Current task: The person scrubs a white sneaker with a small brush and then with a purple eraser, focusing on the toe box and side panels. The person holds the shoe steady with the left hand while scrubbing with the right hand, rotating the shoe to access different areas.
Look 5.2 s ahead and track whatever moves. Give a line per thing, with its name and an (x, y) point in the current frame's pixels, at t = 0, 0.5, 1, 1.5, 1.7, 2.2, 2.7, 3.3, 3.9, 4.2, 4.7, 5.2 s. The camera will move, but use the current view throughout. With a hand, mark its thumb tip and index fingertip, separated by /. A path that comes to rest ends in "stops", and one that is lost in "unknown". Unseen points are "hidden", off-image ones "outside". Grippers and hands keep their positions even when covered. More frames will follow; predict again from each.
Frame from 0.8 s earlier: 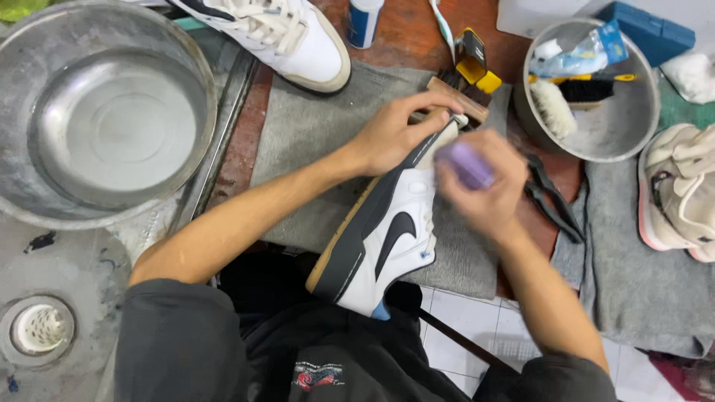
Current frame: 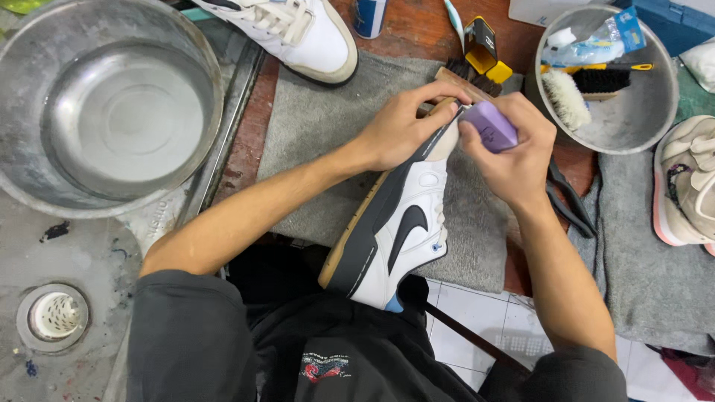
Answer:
white sneaker with black swoosh and gum sole: (399, 214) (397, 215) (400, 214) (399, 214) (398, 215) (399, 215) (398, 214) (400, 213) (398, 212) (398, 211) (391, 208) (385, 203)
purple eraser block: (489, 126) (470, 151) (491, 127) (464, 161) (467, 157) (466, 157) (492, 123) (490, 125) (484, 137) (475, 145) (495, 129) (459, 169)
left hand: (456, 104)/(473, 95) (457, 103)/(474, 96) (459, 106)/(477, 98) (457, 105)/(474, 96) (461, 104)/(475, 94) (457, 105)/(474, 96) (456, 106)/(471, 103) (461, 106)/(477, 96) (454, 105)/(471, 102) (452, 105)/(469, 101) (446, 101)/(464, 97) (443, 96)/(468, 96)
right hand: (459, 122)/(476, 116) (434, 147)/(452, 137) (463, 123)/(480, 114) (430, 157)/(442, 146) (435, 151)/(449, 141) (432, 156)/(445, 141) (465, 117)/(479, 122) (458, 126)/(473, 117) (453, 134)/(461, 131) (447, 142)/(457, 137) (478, 133)/(486, 127) (491, 100)/(482, 87)

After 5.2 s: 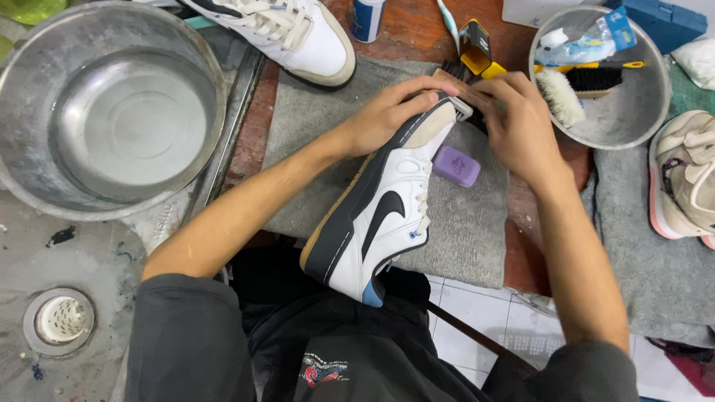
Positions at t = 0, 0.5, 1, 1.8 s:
white sneaker with black swoosh and gum sole: (382, 201) (380, 201) (384, 216) (376, 197)
wooden brush with dark bristles: (463, 87) (495, 55) (391, 192) (465, 99)
left hand: (435, 95)/(459, 96) (431, 96)/(454, 97) (435, 92)/(459, 97) (420, 87)/(440, 84)
right hand: (482, 99)/(473, 87) (517, 77)/(524, 53) (415, 201)/(399, 167) (469, 121)/(481, 87)

